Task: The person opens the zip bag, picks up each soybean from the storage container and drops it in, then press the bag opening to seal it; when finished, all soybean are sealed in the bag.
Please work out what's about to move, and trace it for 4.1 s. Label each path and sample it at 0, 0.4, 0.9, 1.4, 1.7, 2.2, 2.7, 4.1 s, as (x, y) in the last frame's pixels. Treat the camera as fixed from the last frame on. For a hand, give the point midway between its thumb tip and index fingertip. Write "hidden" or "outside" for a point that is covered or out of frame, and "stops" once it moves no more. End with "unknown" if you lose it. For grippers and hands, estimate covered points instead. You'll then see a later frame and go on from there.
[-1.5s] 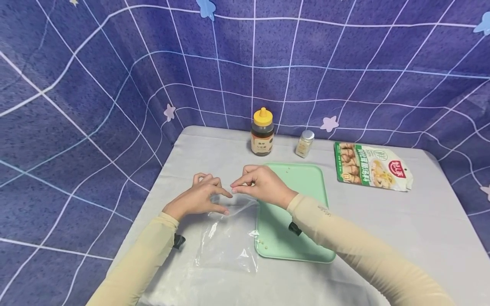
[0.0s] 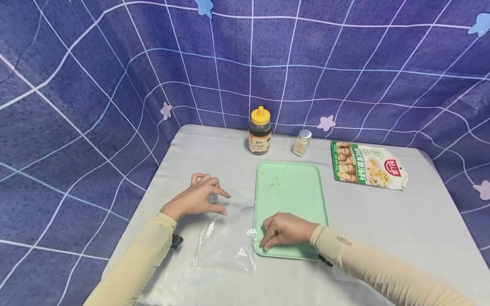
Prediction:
soybean: (263, 247) (263, 247) (233, 194) (227, 193) hidden hidden hidden hidden
soybean: (260, 242) (260, 242) (260, 242) (260, 242) (260, 242) (260, 242) (259, 241) (228, 183)
right hand: (258, 249) (257, 248) (230, 198) (224, 194) (230, 199) (255, 240) (254, 243) (225, 185)

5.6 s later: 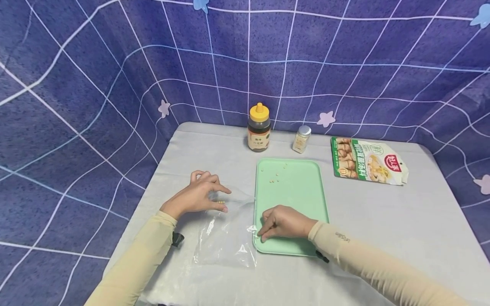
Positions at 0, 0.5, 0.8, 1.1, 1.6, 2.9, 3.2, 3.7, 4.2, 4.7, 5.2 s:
soybean: hidden hidden (256, 235) (251, 210) (225, 188) hidden hidden hidden hidden hidden hidden
soybean: (278, 180) (278, 180) (278, 180) (278, 180) hidden hidden hidden (277, 181) (259, 173) (226, 189) hidden
right hand: (256, 239) (252, 241) (252, 239) (245, 213) (221, 191) (258, 168) (268, 177) (272, 181) (254, 175) (222, 192) (227, 190)

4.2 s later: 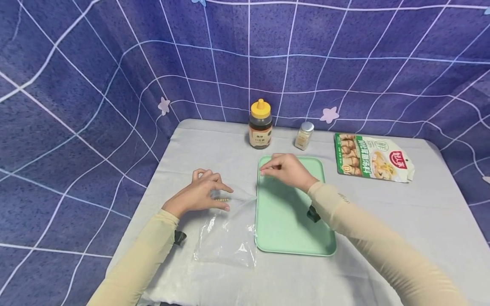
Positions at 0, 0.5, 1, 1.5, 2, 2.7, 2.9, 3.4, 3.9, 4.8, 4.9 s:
soybean: (260, 171) (226, 188) hidden hidden hidden hidden hidden hidden hidden hidden hidden
soybean: hidden hidden hidden hidden hidden (274, 180) (266, 170) (227, 184) hidden hidden hidden
right hand: (256, 173) (223, 191) (228, 189) (247, 175) (267, 178) (269, 179) (261, 172) (224, 186) (230, 183) (263, 174) (265, 176)

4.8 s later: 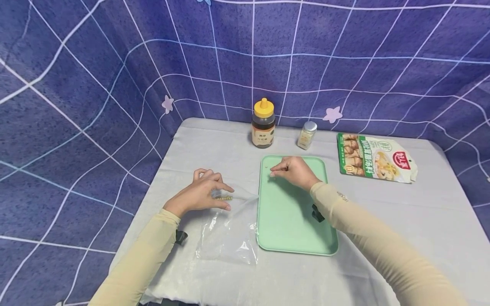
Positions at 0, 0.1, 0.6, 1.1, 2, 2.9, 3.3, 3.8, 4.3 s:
soybean: hidden hidden (273, 179) (253, 170) (233, 183) hidden hidden hidden hidden
soybean: hidden hidden hidden hidden hidden hidden hidden (279, 171) (258, 167)
right hand: (266, 173) (267, 175) (267, 179) (248, 171) (230, 185) (286, 154) (278, 166) (274, 172) (254, 168)

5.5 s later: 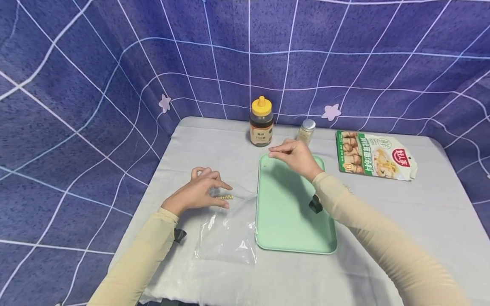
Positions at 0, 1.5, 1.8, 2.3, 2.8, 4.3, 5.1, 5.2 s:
soybean: hidden (268, 162) (236, 186) (226, 189) hidden hidden hidden hidden
soybean: (264, 167) hidden hidden hidden hidden (263, 167) (223, 179) (222, 181)
right hand: (264, 154) (263, 164) (233, 187) (224, 191) (253, 159) (258, 167) (219, 181) (219, 184)

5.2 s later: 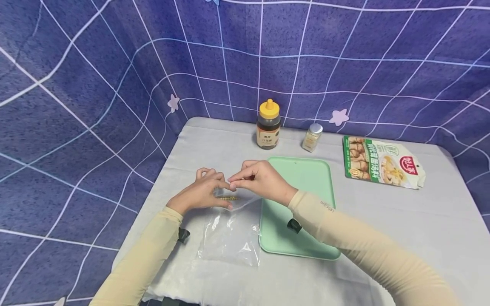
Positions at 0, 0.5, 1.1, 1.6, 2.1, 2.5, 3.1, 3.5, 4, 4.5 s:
soybean: hidden hidden hidden (294, 163) (294, 162) (289, 163) (236, 184) (236, 183) hidden hidden
right hand: (225, 185) (255, 161) (290, 154) (289, 162) (289, 163) (283, 163) (232, 187) (232, 186) (253, 196) (253, 197)

